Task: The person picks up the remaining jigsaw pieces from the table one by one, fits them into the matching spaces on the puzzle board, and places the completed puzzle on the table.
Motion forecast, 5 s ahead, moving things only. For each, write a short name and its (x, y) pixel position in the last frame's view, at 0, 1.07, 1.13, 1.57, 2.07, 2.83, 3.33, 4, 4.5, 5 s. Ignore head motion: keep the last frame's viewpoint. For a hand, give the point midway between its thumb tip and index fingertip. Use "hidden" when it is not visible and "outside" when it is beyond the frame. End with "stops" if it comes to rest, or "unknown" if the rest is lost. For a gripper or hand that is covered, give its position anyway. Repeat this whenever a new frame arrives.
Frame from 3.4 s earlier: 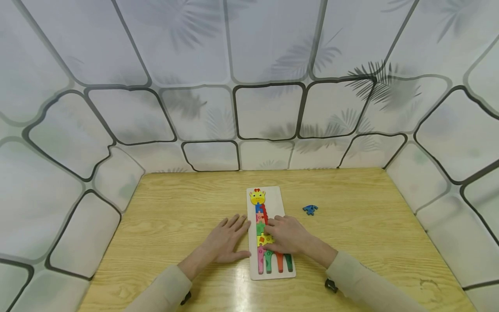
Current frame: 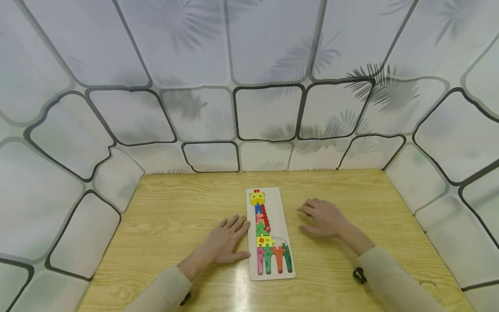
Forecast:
blue jigsaw piece: hidden (310, 210) (310, 210) (310, 210) (311, 211) (312, 211) (312, 212) (311, 214) (306, 217) (303, 221)
right hand: (298, 219) (305, 213) (305, 213) (306, 212) (307, 213) (308, 214) (308, 214) (307, 217) (302, 220) (299, 223)

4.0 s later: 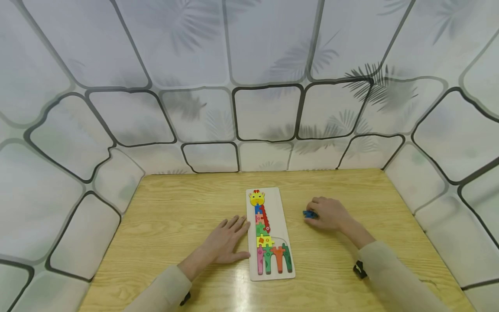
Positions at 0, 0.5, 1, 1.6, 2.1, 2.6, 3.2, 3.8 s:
blue jigsaw piece: (310, 214) (306, 217) (303, 220) (300, 224) (296, 228) (292, 229) (287, 232) (283, 235)
right hand: (306, 217) (302, 220) (298, 223) (295, 226) (291, 230) (288, 231) (283, 235) (279, 238)

